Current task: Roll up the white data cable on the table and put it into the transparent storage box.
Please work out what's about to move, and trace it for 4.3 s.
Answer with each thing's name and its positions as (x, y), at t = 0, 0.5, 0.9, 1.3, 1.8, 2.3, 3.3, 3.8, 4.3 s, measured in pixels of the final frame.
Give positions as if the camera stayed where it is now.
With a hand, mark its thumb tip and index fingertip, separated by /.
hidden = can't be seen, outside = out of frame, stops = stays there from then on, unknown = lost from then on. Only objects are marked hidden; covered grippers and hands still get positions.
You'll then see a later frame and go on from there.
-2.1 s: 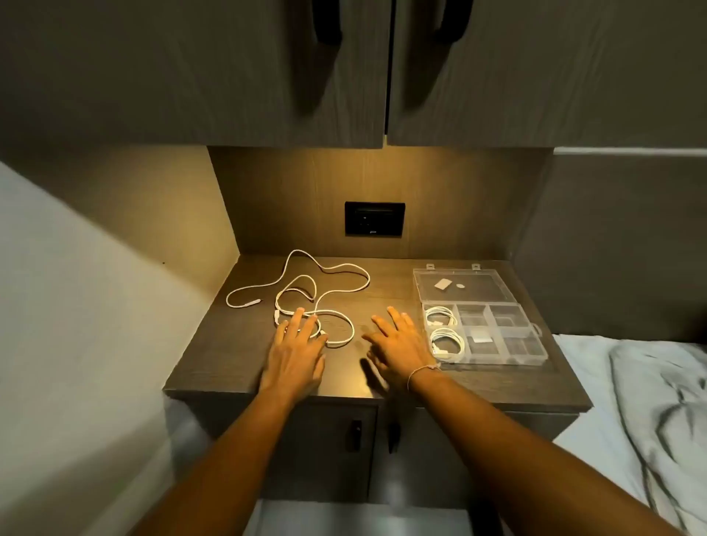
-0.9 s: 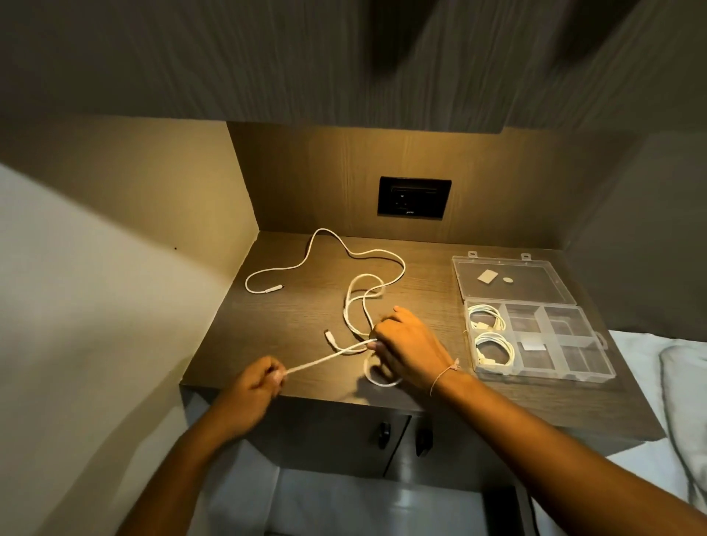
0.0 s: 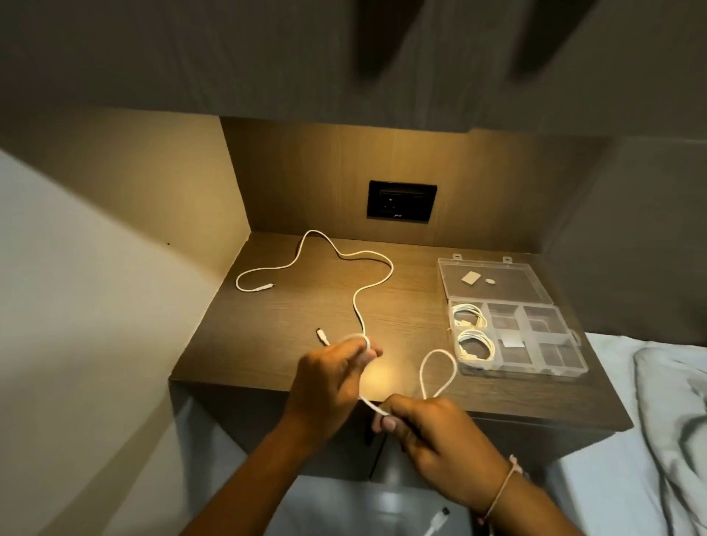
white data cable: (387, 403) (488, 445) (468, 444) (448, 438) (387, 422) (470, 447) (464, 468) (405, 429) (424, 472)
left hand: (370, 350)/(379, 352) (467, 396)/(475, 429) (407, 351)/(434, 355) (344, 321)/(369, 321) (239, 290)/(255, 275) (335, 393)/(327, 387) (405, 428)/(399, 449) (385, 373)/(406, 362) (405, 425)/(412, 479)
right hand: (381, 416)/(376, 420) (474, 470)/(461, 466) (486, 508)/(458, 505) (474, 492)/(448, 505) (502, 518)/outside (583, 475)/(576, 507) (540, 462)/(521, 470) (419, 488)/(413, 494) (457, 452)/(452, 463)

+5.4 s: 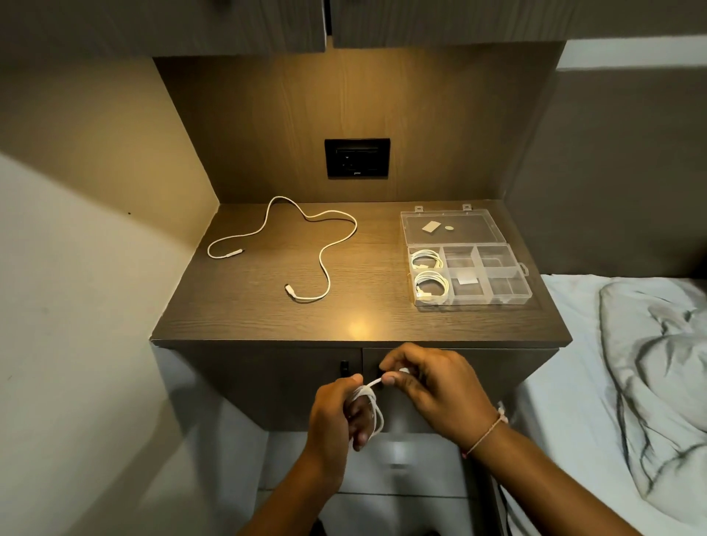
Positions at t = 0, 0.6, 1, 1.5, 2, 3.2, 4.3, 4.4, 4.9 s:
white data cable: (369, 407) (368, 401) (366, 395) (350, 385) (370, 412) (380, 390) (378, 392) (382, 393) (386, 382)
left hand: (360, 379)/(354, 420) (351, 373)/(368, 395) (350, 368)/(366, 385) (322, 349)/(343, 369) (350, 358)/(376, 391) (360, 360)/(384, 370) (360, 361)/(371, 371) (364, 363)/(375, 373) (361, 357)/(374, 368)
right hand: (381, 375)/(383, 368) (376, 388)/(372, 379) (368, 403)/(365, 370) (358, 401)/(355, 379) (378, 379)/(363, 348) (385, 371)/(386, 364) (382, 382)/(373, 385) (387, 384)/(373, 390) (376, 410)/(373, 385)

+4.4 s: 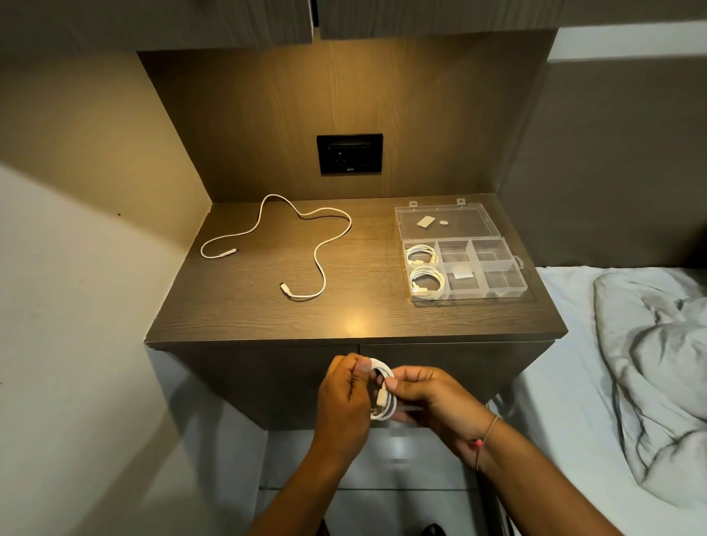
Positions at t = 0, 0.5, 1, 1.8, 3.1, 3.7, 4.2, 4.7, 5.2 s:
white data cable: (380, 389) (384, 378) (385, 379) (385, 387) (382, 384) (388, 389) (391, 389) (395, 382) (400, 384)
left hand: (361, 359)/(372, 369) (358, 353)/(371, 364) (364, 356)/(379, 374) (373, 367)/(383, 388) (374, 359)/(387, 376) (379, 365)/(387, 391) (380, 362)/(390, 393) (382, 361)/(396, 386) (396, 364)/(403, 374)
right hand: (384, 380)/(371, 386) (374, 407)/(371, 381) (412, 358)/(379, 368) (409, 348)/(392, 378) (393, 383)/(387, 360) (412, 364)/(397, 369) (418, 369)/(416, 354) (393, 394)/(401, 355) (402, 390)/(401, 366)

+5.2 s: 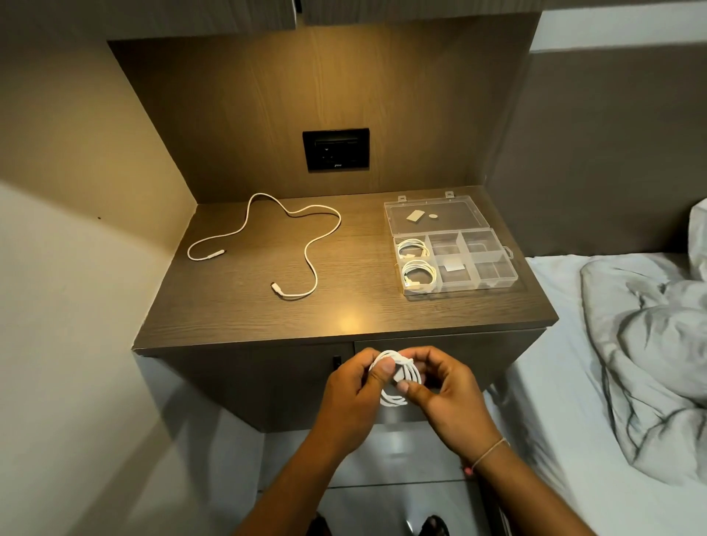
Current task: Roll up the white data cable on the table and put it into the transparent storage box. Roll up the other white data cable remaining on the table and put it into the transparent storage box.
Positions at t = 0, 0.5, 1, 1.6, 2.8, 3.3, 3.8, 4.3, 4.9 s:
white data cable: (395, 378) (419, 374) (464, 345) (463, 262) (459, 267) stops
left hand: (391, 359)/(399, 368) (409, 359)/(413, 349) (460, 333)/(455, 325) (455, 258)/(451, 254) (449, 261)/(441, 252) (456, 266)/(442, 258) (459, 272)/(442, 262) (459, 272)/(438, 253) (376, 259)/(372, 249)
right hand: (398, 385)/(396, 360) (422, 379)/(420, 348) (469, 338)/(464, 319) (467, 253)/(468, 248) (462, 252)/(460, 251) (462, 267)/(461, 259) (469, 272)/(466, 259) (463, 271)/(467, 259) (458, 249)/(454, 240)

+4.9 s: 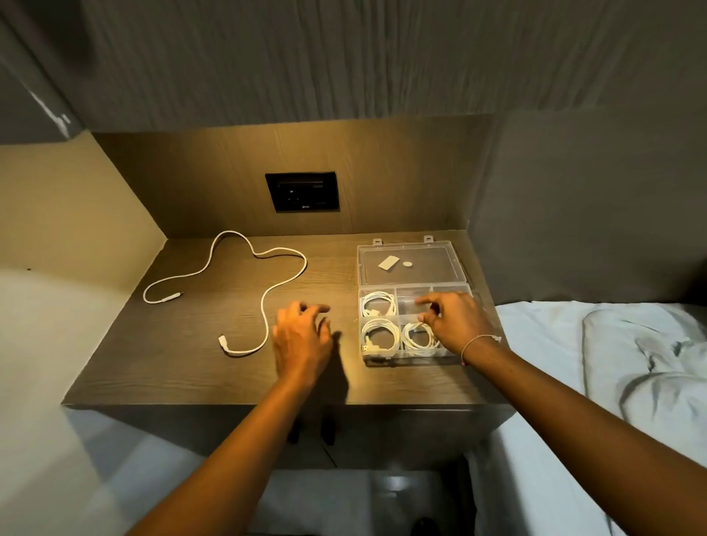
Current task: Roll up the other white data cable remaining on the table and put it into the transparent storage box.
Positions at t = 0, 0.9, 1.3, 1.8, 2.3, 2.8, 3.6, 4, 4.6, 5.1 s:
white data cable: (255, 254) (234, 296) (229, 335) (213, 403) (235, 441) (286, 412) (270, 428) (264, 433) (255, 411) (250, 470)
left hand: (327, 320)/(325, 307) (158, 371)/(163, 372) (173, 371)/(176, 370) (121, 437)/(123, 470) (193, 355)/(214, 355) (217, 448)/(218, 476) (199, 436)/(202, 464) (244, 424)/(262, 428) (185, 400)/(244, 396) (215, 456)/(234, 507)
right hand: (420, 313)/(418, 301) (220, 378)/(227, 377) (198, 427)/(215, 383) (269, 388)/(262, 401) (238, 484)/(230, 469) (278, 445)/(286, 448) (255, 465)/(260, 471) (240, 493)/(251, 498) (241, 502)/(250, 498) (250, 445)/(284, 443)

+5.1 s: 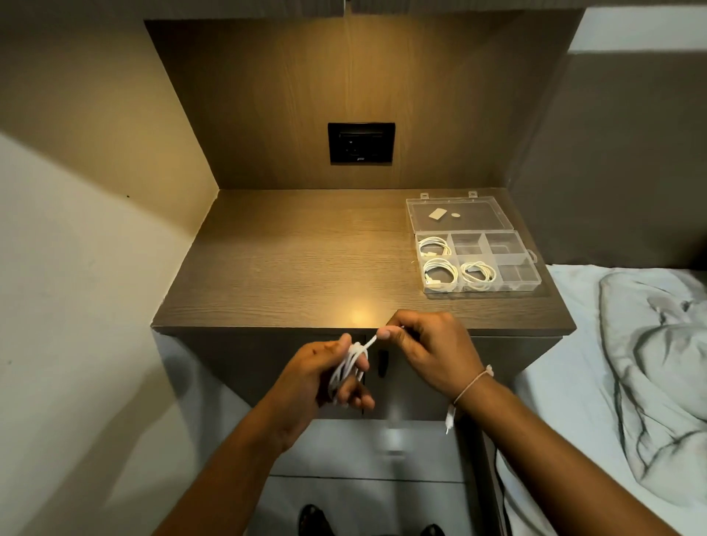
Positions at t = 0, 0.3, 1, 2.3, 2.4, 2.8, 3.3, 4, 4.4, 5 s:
white data cable: (349, 367) (336, 343) (353, 369) (360, 397) (361, 397) (358, 390) (367, 395) (382, 402) (385, 404) (383, 393)
left hand: (350, 333)/(369, 371) (308, 310)/(330, 326) (335, 335)/(367, 367) (337, 355)/(359, 402) (337, 357)/(358, 403) (340, 359)/(354, 370) (362, 379)/(365, 361) (380, 386)/(382, 370) (381, 386)/(385, 373) (378, 372)/(379, 358)
right hand: (378, 325)/(390, 337) (350, 377)/(344, 376) (364, 365)/(382, 362) (357, 376)/(348, 385) (357, 378)/(353, 392) (360, 361)/(361, 380) (371, 362)/(370, 381) (396, 371)/(395, 365) (383, 399)/(382, 362) (384, 380)/(384, 398)

